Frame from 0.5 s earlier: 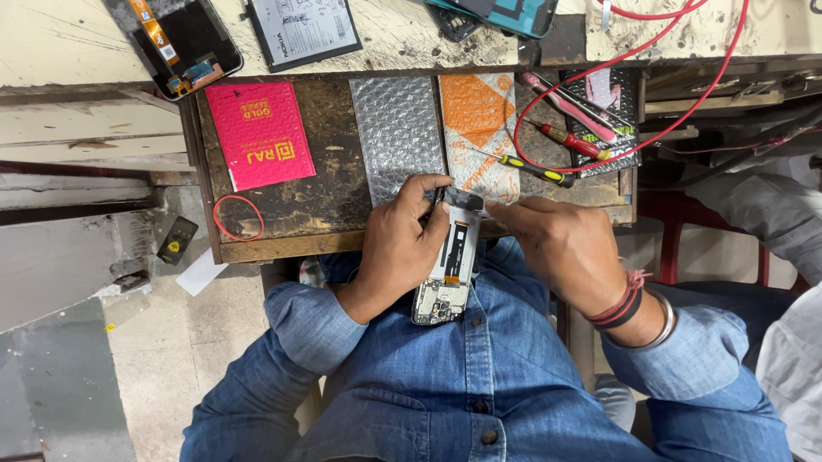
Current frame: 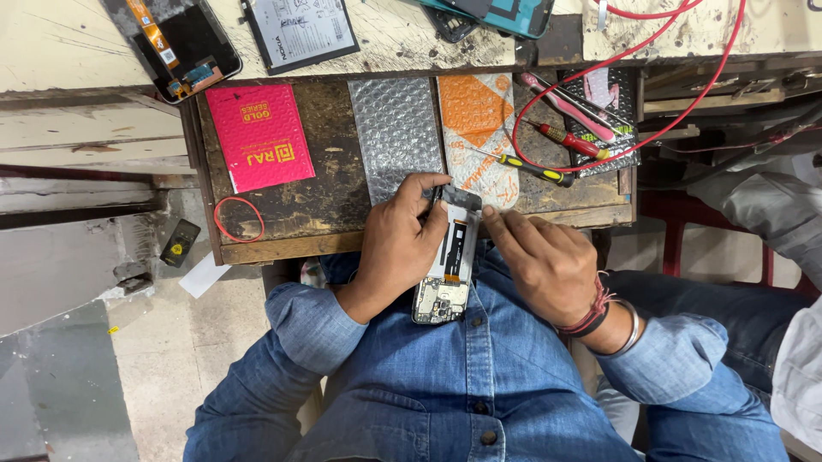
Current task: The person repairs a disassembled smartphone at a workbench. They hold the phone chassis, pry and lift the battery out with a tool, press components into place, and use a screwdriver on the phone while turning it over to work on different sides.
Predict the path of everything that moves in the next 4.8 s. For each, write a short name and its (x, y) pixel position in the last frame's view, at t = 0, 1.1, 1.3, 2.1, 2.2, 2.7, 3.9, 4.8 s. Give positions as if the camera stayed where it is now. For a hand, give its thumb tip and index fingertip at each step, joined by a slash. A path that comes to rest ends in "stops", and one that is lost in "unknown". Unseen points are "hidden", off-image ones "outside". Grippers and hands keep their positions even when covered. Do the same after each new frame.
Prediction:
right hand: (511, 244)/(486, 206) (509, 244)/(491, 211) (518, 235)/(504, 208) (515, 227)/(498, 206) (514, 225)/(498, 208) (509, 223)/(496, 211) (506, 247)/(490, 212) (466, 218)/(474, 181)

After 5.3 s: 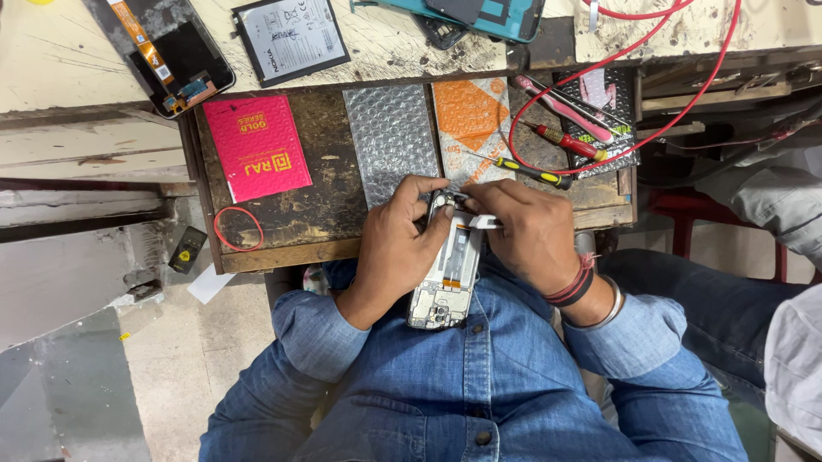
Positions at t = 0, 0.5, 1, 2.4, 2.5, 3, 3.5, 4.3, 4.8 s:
opened smartphone chassis: (444, 261) (447, 254) (456, 249) (407, 227) (409, 227) (414, 236) (437, 259) (427, 248) (452, 262)
small black speaker module: (465, 203) (483, 145) (491, 138) stops
white-handled metal pry tool: (482, 222) (514, 159) (534, 200) (521, 157) stops
left hand: (451, 208)/(443, 184) (454, 210)/(445, 175) (454, 237)/(442, 166) (444, 256)/(411, 194) (446, 256)/(416, 196) (451, 260)/(422, 211) (471, 279)/(454, 242) (466, 284)/(436, 200) (452, 298)/(472, 216)
right hand: (476, 208)/(469, 190) (500, 162)/(501, 141) (498, 206)/(489, 191) (488, 207)/(492, 183) (486, 211)/(490, 183) (491, 215)/(493, 187) (498, 226)/(511, 204) (495, 262)/(499, 239) (484, 271)/(483, 261)

